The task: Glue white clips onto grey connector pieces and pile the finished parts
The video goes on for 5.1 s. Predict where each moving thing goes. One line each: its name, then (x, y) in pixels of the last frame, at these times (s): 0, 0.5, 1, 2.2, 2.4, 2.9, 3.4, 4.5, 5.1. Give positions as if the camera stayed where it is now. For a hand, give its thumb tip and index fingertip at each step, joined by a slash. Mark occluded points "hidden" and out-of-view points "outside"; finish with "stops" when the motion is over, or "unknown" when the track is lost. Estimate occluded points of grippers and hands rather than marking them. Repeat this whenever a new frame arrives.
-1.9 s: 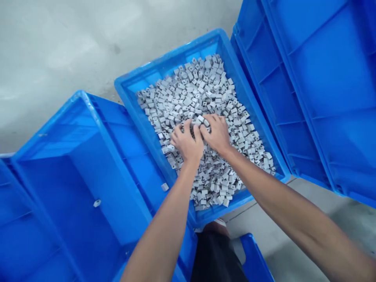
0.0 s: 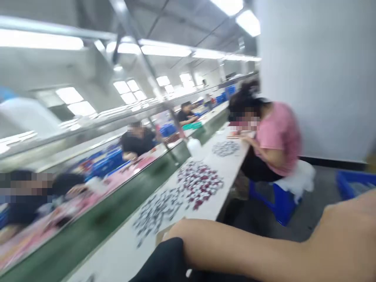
handful of grey connector pieces: hidden (144, 186) (111, 245) (124, 223) (139, 213) hidden hidden hidden hidden
maroon and white clip part: hidden (149, 177) (149, 177) (149, 177) (149, 177) (154, 180) (160, 183) (162, 229) (159, 239)

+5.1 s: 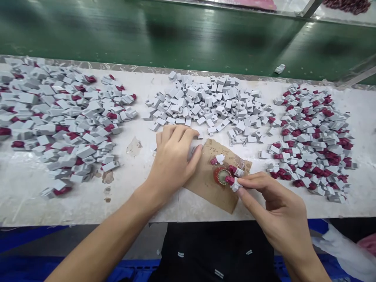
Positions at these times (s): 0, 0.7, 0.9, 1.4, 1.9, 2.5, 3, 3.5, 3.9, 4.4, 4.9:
maroon and white clip part: (233, 183) (246, 186) (261, 180) (297, 165) hidden hidden hidden (189, 39) (195, 47) (192, 33) (192, 33)
maroon and white clip part: (280, 69) (280, 69) (280, 69) (280, 69) (280, 69) (280, 69) (280, 69) (280, 69) (217, 61) (259, 118) (248, 146)
grey connector piece: hidden (198, 141) (210, 145) (218, 141) (230, 140) (248, 141) (251, 146) hidden hidden hidden hidden
left hand: (197, 145)/(200, 141) (201, 144)/(200, 141) (218, 147)/(217, 142) (226, 134)/(226, 142) (240, 139)/(234, 137) (259, 143)/(250, 142) (261, 153)/(258, 150) (186, 62)/(185, 59) (195, 64)/(191, 58) (203, 99)/(202, 101) (197, 94)/(199, 100)
right hand: (240, 188)/(237, 186) (240, 185)/(239, 189) (249, 178)/(249, 179) (263, 162)/(262, 161) (268, 150)/(267, 149) (270, 149)/(270, 143) (264, 154)/(267, 149) (221, 69)/(212, 58) (209, 51)/(211, 48) (294, 84)/(288, 87) (284, 144)/(271, 140)

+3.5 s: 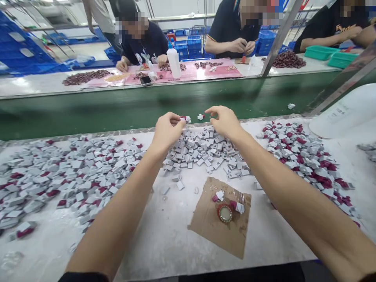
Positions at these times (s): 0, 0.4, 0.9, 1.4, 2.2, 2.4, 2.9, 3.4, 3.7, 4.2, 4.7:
maroon and white clip part: (186, 119) (191, 114) (112, 132) stops
maroon and white clip part: (201, 117) (206, 108) (251, 141) (258, 181) (244, 218) (242, 217) (235, 219) (235, 218) (247, 201) (247, 199) (236, 181)
grey connector piece: hidden hidden hidden hidden (199, 181) (202, 180) (196, 183) (197, 178) (217, 189) (231, 190) (226, 177)
left hand: (186, 124)/(185, 123) (193, 120)/(190, 117) (201, 145)/(201, 145) (195, 146)/(197, 149) (199, 182)/(201, 182) (205, 182)/(203, 181) (194, 185)/(199, 182) (207, 183)/(199, 179) (228, 196)/(226, 187) (248, 200)/(240, 194) (235, 182)/(233, 181)
right hand: (210, 122)/(203, 116) (201, 112)/(202, 109) (252, 139)/(254, 136) (258, 180)/(253, 176) (248, 219)/(244, 215) (247, 219)/(240, 212) (242, 220)/(235, 218) (240, 218)/(235, 217) (250, 198)/(247, 193) (249, 194)/(247, 189) (234, 177)/(231, 174)

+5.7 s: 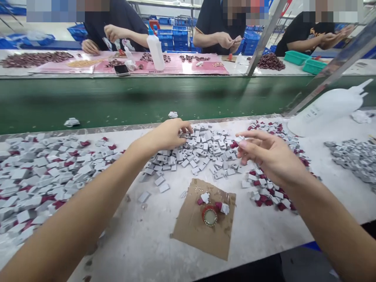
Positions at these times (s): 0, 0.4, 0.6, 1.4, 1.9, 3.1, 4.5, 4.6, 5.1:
maroon and white clip part: (237, 142) (244, 175) (246, 195) (226, 229) (222, 233) (239, 197) (191, 105) stops
maroon and white clip part: hidden hidden hidden hidden hidden hidden (263, 123) (258, 128) (309, 162)
grey connector piece: hidden (187, 133) (184, 145) (186, 188) (191, 185) (227, 188) hidden hidden hidden
left hand: (185, 140)/(192, 135) (188, 137)/(189, 135) (189, 151)/(187, 147) (187, 189)/(189, 187) (194, 188)/(195, 184) (233, 194)/(232, 188) (229, 134)/(232, 135) (232, 144)/(239, 146) (241, 151)/(238, 150)
right hand: (237, 143)/(238, 138) (249, 172)/(250, 171) (245, 194)/(249, 195) (231, 225)/(227, 217) (226, 226)/(222, 228) (240, 194)/(240, 187) (251, 129)/(248, 122) (256, 130)/(252, 123) (291, 154)/(283, 155)

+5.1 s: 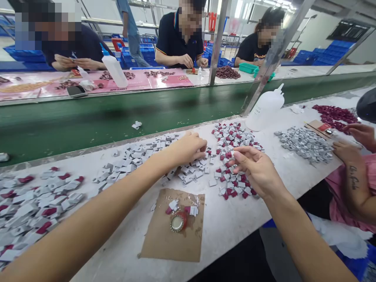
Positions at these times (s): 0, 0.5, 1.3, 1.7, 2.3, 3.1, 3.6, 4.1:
maroon and white clip part: (235, 155) (185, 228) (164, 240) (170, 219) (172, 218) (152, 141) (148, 126) (148, 126)
maroon and white clip part: hidden (213, 128) (213, 128) (213, 128) (213, 128) (209, 115) (204, 119) (215, 152)
grey connector piece: hidden (179, 179) (171, 187) (188, 187) (191, 190) hidden hidden hidden
left hand: (204, 154)/(202, 154) (189, 183)/(182, 178) (178, 191)/(175, 186) (196, 192)/(192, 185) (201, 194)/(199, 189) unknown
right hand: (230, 151)/(232, 152) (204, 215)/(201, 206) (189, 227)/(183, 225) (209, 187)/(209, 178) (201, 193)/(198, 187) (202, 116)/(202, 111) (201, 119)/(200, 114) (215, 149)/(216, 147)

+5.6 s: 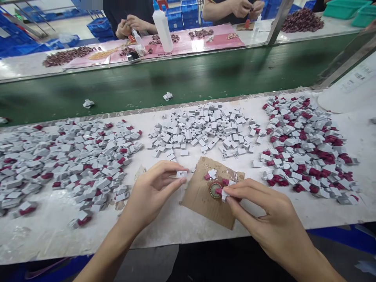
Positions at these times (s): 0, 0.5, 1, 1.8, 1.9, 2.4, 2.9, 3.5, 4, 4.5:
maroon and white clip part: (222, 193) (250, 174) (250, 177) (210, 82) (209, 84) (198, 78) stops
maroon and white clip part: hidden (317, 78) (317, 78) (288, 82) (285, 82) (269, 82) (301, 114) (239, 188) (228, 190) (251, 168)
grey connector piece: (182, 175) (228, 171) (229, 170) hidden hidden hidden hidden hidden hidden hidden
grey connector piece: hidden hidden hidden hidden hidden hidden hidden (191, 164) (201, 168) (231, 165)
left hand: (187, 177)/(185, 172) (243, 187)/(232, 169) (243, 179)/(236, 172) (212, 85)/(206, 87) (211, 85)/(205, 85) (237, 104)/(237, 100) (264, 114)/(260, 113) (200, 166)/(198, 160) (209, 171)/(207, 165) (240, 170)/(235, 164)
right hand: (229, 198)/(219, 197) (251, 171)/(246, 163) (246, 176)/(243, 167) (280, 79)/(283, 75) (277, 74)/(283, 71) (264, 83)/(268, 81) (307, 109)/(302, 114) (238, 195)/(231, 182) (229, 195)/(222, 187) (254, 166)/(245, 161)

